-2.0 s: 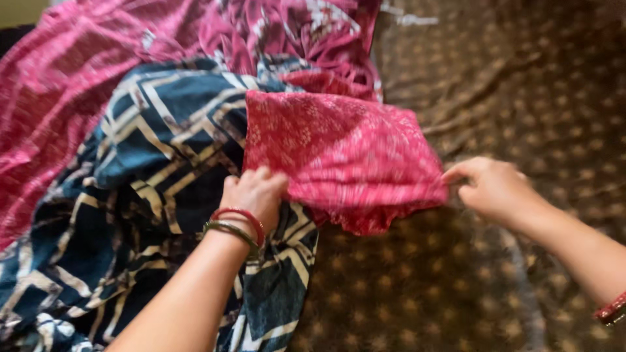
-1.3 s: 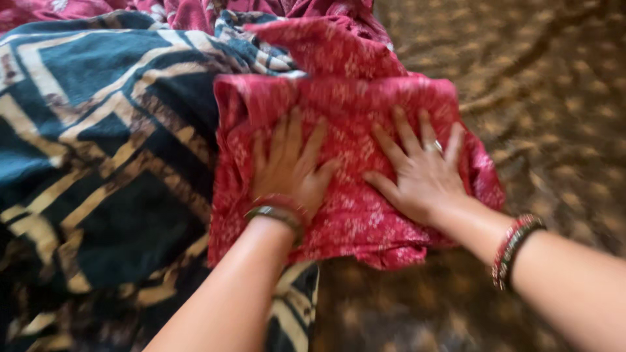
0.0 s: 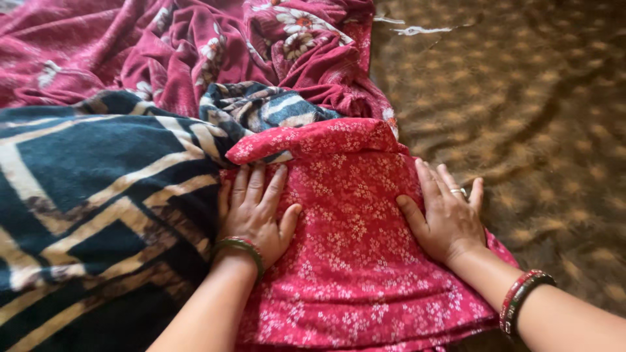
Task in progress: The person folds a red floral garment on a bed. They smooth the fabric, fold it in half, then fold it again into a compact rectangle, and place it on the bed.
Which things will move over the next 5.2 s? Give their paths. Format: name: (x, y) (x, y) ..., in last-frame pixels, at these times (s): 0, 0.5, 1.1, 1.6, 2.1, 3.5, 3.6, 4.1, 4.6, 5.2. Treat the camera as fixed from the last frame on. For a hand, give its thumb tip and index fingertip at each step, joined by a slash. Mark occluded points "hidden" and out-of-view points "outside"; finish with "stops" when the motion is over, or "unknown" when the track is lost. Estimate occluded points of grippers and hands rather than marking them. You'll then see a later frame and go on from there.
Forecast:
red floral garment: (352, 249) (349, 262) (367, 273) (399, 303) (368, 300) (394, 276) (399, 302) outside outside hidden
left hand: (295, 208)/(278, 165) (318, 276)/(297, 233) (328, 280)/(305, 230) (345, 268)/(362, 246) (324, 274)/(284, 254) (359, 276)/(348, 256) (364, 297)/(351, 270) outside outside unknown
right hand: (401, 200)/(422, 161) (437, 227)/(460, 196) (474, 236)/(457, 216) (407, 306)/(408, 217) (408, 289)/(411, 248) (401, 282)/(422, 232) (416, 314)/(424, 266) outside unknown

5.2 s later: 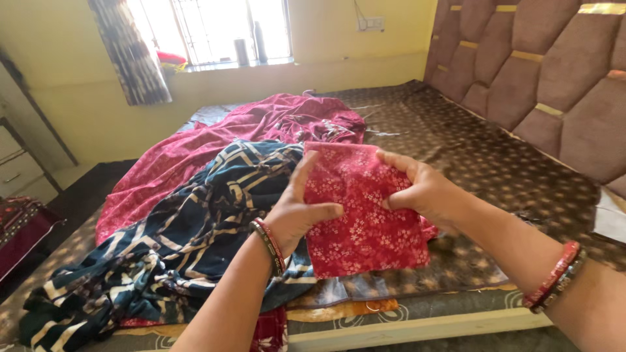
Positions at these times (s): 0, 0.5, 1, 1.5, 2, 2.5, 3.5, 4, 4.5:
red floral garment: (362, 210) (376, 211) (407, 203) (399, 196) (464, 210) (415, 224) (434, 208) (428, 202) (481, 243)
red floral garment: (428, 230) (428, 230) (428, 230) (428, 230) (428, 230) (428, 230) (428, 230) (428, 230) (394, 196)
left hand: (342, 210)/(319, 149) (332, 196)/(319, 182) (349, 187)/(330, 160) (324, 146)/(321, 139) (355, 124)/(347, 104) (382, 167)/(376, 147) (434, 181)/(411, 163) (424, 247)/(435, 206) (376, 256)/(371, 237)
right hand: (387, 203)/(375, 153) (396, 197)/(397, 175) (414, 150)/(411, 147) (407, 174)/(391, 167) (440, 109)/(393, 136) (402, 144)/(371, 163) (414, 159)/(394, 167) (429, 198)/(418, 200) (489, 234)/(502, 234)

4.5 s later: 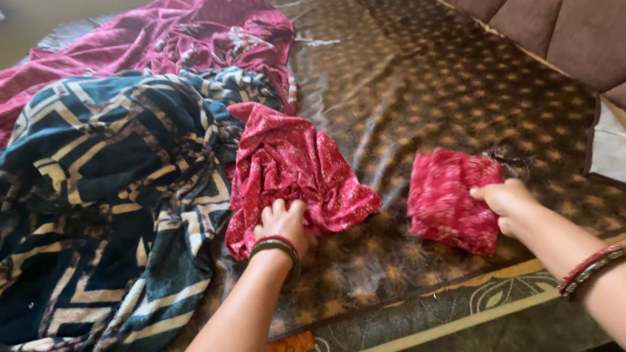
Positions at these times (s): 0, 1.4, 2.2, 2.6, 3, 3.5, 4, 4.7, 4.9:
red floral garment: (454, 200) (449, 185) stops
red floral garment: (293, 176) hidden hidden hidden hidden hidden (212, 179) hidden hidden
left hand: (308, 239)/(301, 209) (228, 157)/(234, 141) (81, 115)/(87, 98) (35, 139)/(56, 117) (99, 94)/(94, 101) (257, 105)/(231, 16) (173, 117)/(166, 99) outside outside
right hand: (466, 187)/(482, 184) (353, 94)/(344, 75) (451, 85)/(430, 83) outside outside (297, 98)/(295, 74) (370, 30)/(362, 28) outside outside

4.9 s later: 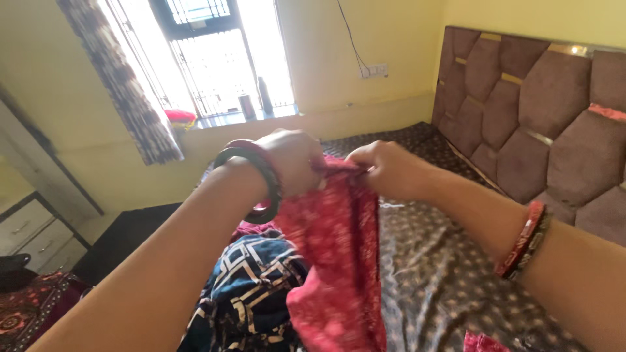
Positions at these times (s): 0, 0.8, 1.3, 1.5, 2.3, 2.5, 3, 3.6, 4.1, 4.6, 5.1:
red floral garment: (333, 254) (362, 216) (336, 209) (308, 209) (323, 191) (328, 192) (340, 205) (380, 241) (376, 225) (313, 198) (323, 198)
left hand: (319, 186)/(314, 181) (295, 146)/(308, 118) (293, 137)/(294, 120) (265, 112)/(276, 111) (220, 124)/(219, 121) (228, 157)/(221, 153) (210, 133)/(209, 131) (326, 179)/(340, 179) (329, 156)/(318, 150) (274, 118)/(271, 118) (241, 109)/(245, 101)
right hand: (356, 182)/(346, 173) (364, 131)/(358, 135) (307, 110)/(310, 109) (312, 166)/(316, 151) (461, 93)/(466, 89) (466, 96)/(463, 97) (469, 101)/(460, 98) (374, 147)/(370, 148) (335, 122)/(334, 114) (360, 185)/(376, 165) (344, 94)/(360, 69)

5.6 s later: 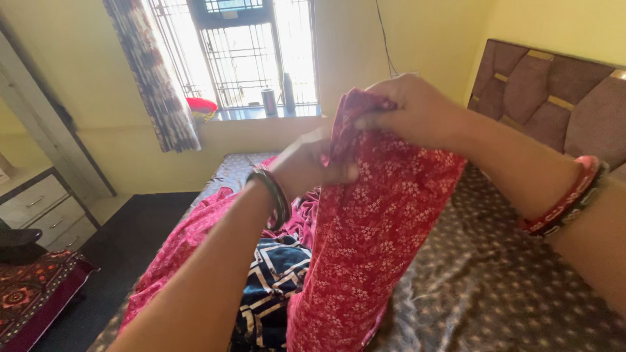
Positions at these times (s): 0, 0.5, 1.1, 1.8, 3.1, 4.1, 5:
red floral garment: (367, 220) (388, 192) (392, 178) (397, 187) (350, 229) (305, 268) (304, 268)
left hand: (360, 169)/(355, 155) (355, 172)/(357, 168) (351, 208)/(359, 205) (334, 177)/(339, 173) (229, 155)/(226, 162) (324, 166)/(326, 170) (184, 176)/(196, 175)
right hand: (362, 127)/(354, 119) (395, 56)/(400, 48) (435, 7)/outside (446, 33)/(399, 84) (426, 184)/(389, 196) (342, 294)/(343, 293) (407, 221)/(395, 229)

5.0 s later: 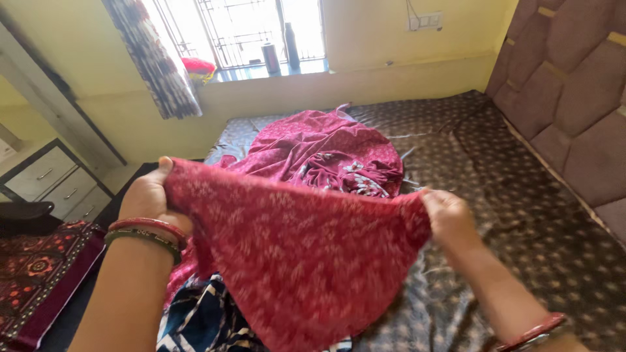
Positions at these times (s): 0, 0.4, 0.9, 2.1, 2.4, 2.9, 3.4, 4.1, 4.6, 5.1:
red floral garment: (308, 249) (315, 228) (336, 236) (313, 233) (330, 245) (325, 217) (322, 211) (341, 228) (364, 192) (349, 213)
left hand: (164, 153)/(178, 152) (182, 166)/(175, 151) (170, 142)/(162, 135) (153, 154)/(160, 147) (193, 183)/(191, 144) (166, 170)/(162, 134) (156, 161)/(149, 148) (172, 146)/(172, 145) (341, 118)/(341, 106) (342, 127)/(349, 115)
right hand: (426, 192)/(411, 201) (432, 194)/(436, 172) (488, 146)/(471, 150) (501, 160)/(493, 145) (490, 161)/(493, 129) (491, 162)/(484, 132) (505, 139)/(508, 123) (506, 128)/(495, 134) (367, 129)/(359, 135) (366, 173)/(383, 127)

